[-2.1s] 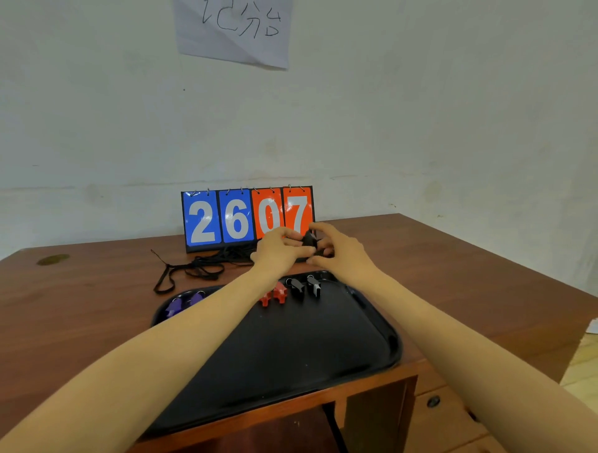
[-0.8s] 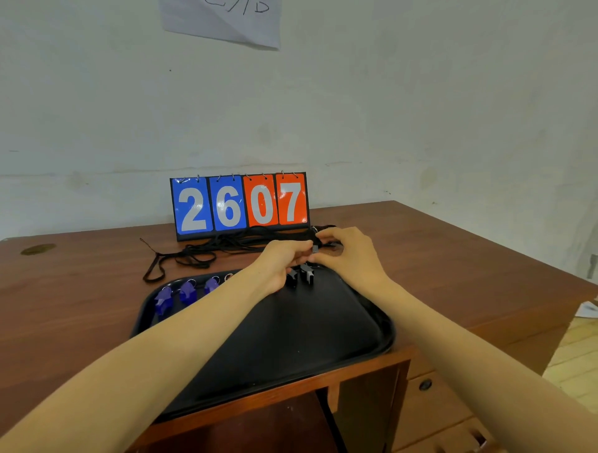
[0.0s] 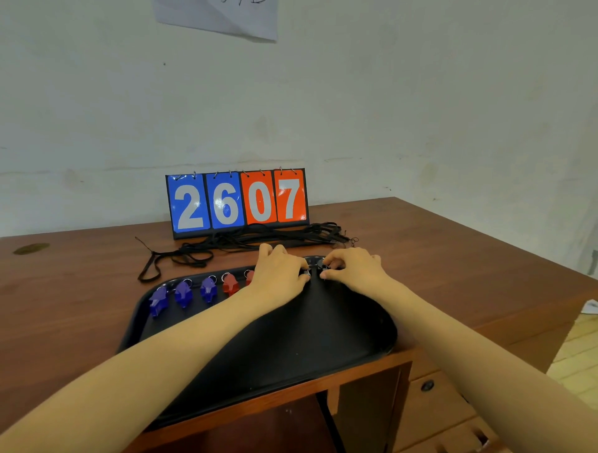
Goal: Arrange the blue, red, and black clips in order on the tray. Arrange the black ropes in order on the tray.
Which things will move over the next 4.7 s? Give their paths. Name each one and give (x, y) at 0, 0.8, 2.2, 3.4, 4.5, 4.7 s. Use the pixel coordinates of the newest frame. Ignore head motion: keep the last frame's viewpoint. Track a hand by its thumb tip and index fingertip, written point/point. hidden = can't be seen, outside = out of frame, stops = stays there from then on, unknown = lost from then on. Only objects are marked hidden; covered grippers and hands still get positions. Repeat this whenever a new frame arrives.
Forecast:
black rope: hidden hidden (308, 202) (247, 272) (257, 339) (257, 338)
left hand: (311, 269)/(308, 258) (307, 238)/(312, 234) (297, 196)/(300, 202) (153, 280)/(164, 273) (160, 358)/(155, 366) (163, 360)/(159, 358)
right hand: (319, 268)/(322, 258) (340, 232)/(334, 230) (313, 200)/(310, 200) (342, 259)/(338, 260) (359, 310)/(352, 310) (355, 314)/(351, 309)

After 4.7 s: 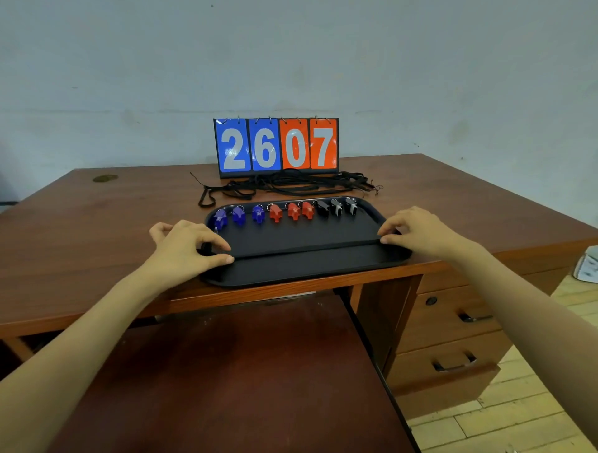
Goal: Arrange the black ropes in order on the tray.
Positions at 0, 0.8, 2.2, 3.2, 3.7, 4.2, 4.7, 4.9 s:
black rope: hidden (350, 188) (328, 129) (303, 244) (304, 248) stops
left hand: (236, 252)/(233, 250) (343, 180)/(337, 181) (269, 119)/(270, 124) (231, 233)/(233, 238) (245, 250)/(243, 251) (294, 208)/(289, 207) (339, 181)/(340, 181) (331, 189)/(331, 191)
right hand: (379, 237)/(376, 234) (362, 185)/(361, 185) (406, 132)/(402, 132) (387, 230)/(384, 235) (381, 237)/(374, 238) (372, 206)/(370, 207) (371, 187)/(372, 186) (371, 187)/(372, 190)

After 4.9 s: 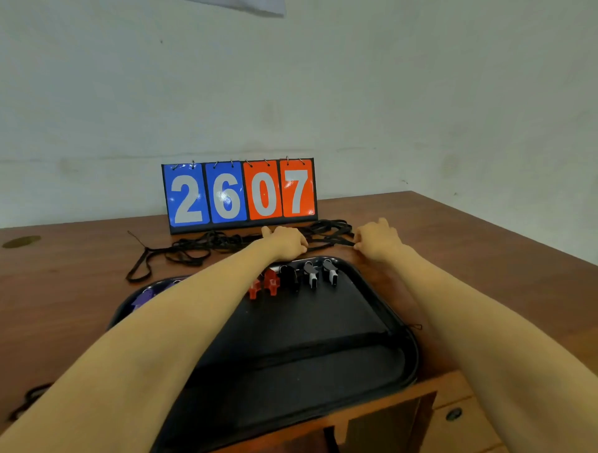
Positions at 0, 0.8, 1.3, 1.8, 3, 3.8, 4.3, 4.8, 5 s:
black rope: (324, 242) (297, 184) (265, 224) (252, 340) (231, 354) stops
black rope: (149, 258) (149, 258) (149, 258) (149, 258) (149, 258) (152, 260) (181, 224) (210, 185) (233, 187)
left hand: (305, 245)/(307, 246) (235, 176)/(239, 188) (166, 222)/(160, 227) (111, 339)/(126, 335) (128, 262)/(126, 272) (152, 228)/(147, 227) (182, 186)/(187, 194) (175, 189)/(182, 198) (154, 195)/(161, 196)
right hand: (356, 240)/(358, 242) (387, 182)/(384, 182) (387, 215)/(383, 214) (393, 316)/(392, 315) (207, 271)/(211, 263) (187, 238)/(187, 237) (189, 174)/(193, 181) (311, 146)/(309, 153) (348, 160)/(347, 162)

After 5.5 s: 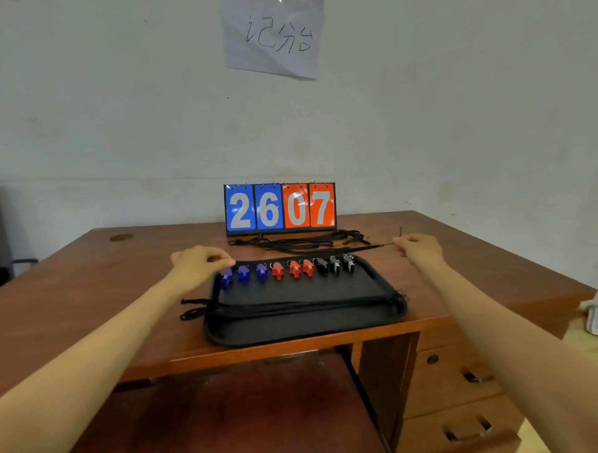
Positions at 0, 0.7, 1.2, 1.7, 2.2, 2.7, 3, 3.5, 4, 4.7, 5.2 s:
black rope: (301, 255) (307, 307) (304, 305) (306, 306) (306, 306) (306, 306) (306, 306) (306, 306) (306, 306) hidden hidden
black rope: hidden hidden hidden hidden (323, 250) (324, 253) (330, 223) (320, 193) (309, 232) (307, 302) (308, 305)
left hand: (236, 258)/(235, 261) (225, 291)/(224, 293) (233, 304)/(236, 301) (260, 299)/(254, 289) (323, 236)/(321, 236) (315, 252)/(314, 251) (336, 222)/(335, 228) (268, 191)/(269, 199) (241, 227)/(238, 231) (228, 285)/(226, 290) (250, 307)/(247, 295)
right hand: (395, 237)/(393, 242) (400, 283)/(403, 289) (382, 296)/(373, 288) (374, 285)/(369, 280) (369, 240)/(360, 239) (351, 246)/(350, 248) (338, 212)/(338, 211) (386, 189)/(384, 189) (388, 221)/(385, 223) (394, 292)/(395, 295) (381, 295)/(372, 286)

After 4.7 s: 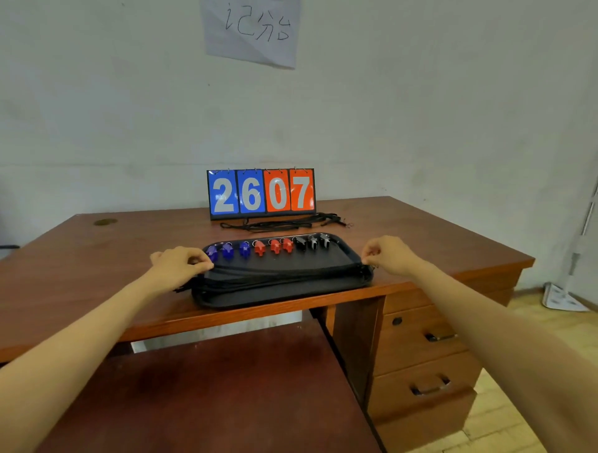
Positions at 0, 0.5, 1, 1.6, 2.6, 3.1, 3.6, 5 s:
black rope: hidden hidden hidden (301, 224) (317, 203) (306, 192) (302, 189) (284, 272)
left hand: (213, 258)/(211, 263) (234, 276)/(231, 267) (271, 241)/(269, 235) (288, 227)/(287, 222) (323, 196)/(324, 201) (303, 184)/(305, 188) (257, 176)/(261, 182) (212, 263)/(210, 267)
right hand: (362, 262)/(362, 263) (351, 265)/(343, 258) (338, 236)/(336, 231) (325, 221)/(311, 220) (326, 179)/(324, 180) (345, 195)/(344, 196) (360, 191)/(360, 192) (358, 259)/(355, 258)

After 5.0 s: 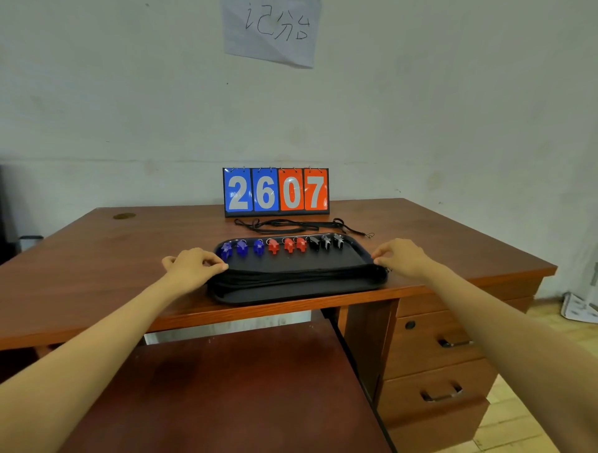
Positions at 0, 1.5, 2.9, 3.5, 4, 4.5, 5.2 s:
black rope: (297, 271) (300, 295) hidden hidden hidden hidden hidden
black rope: (313, 224) (321, 224) (313, 184) (296, 258) (296, 271) stops
left hand: (228, 259)/(225, 263) (311, 226)/(311, 220) (250, 170)/(252, 178) (216, 238)/(216, 242) (212, 260)/(217, 266) (238, 260)/(232, 260) (269, 220)/(272, 219)
right hand: (373, 260)/(369, 259) (341, 221)/(342, 224) (385, 181)/(383, 185) (374, 242)/(374, 241) (376, 264)/(376, 266) (364, 256)/(360, 251) (308, 217)/(307, 213)

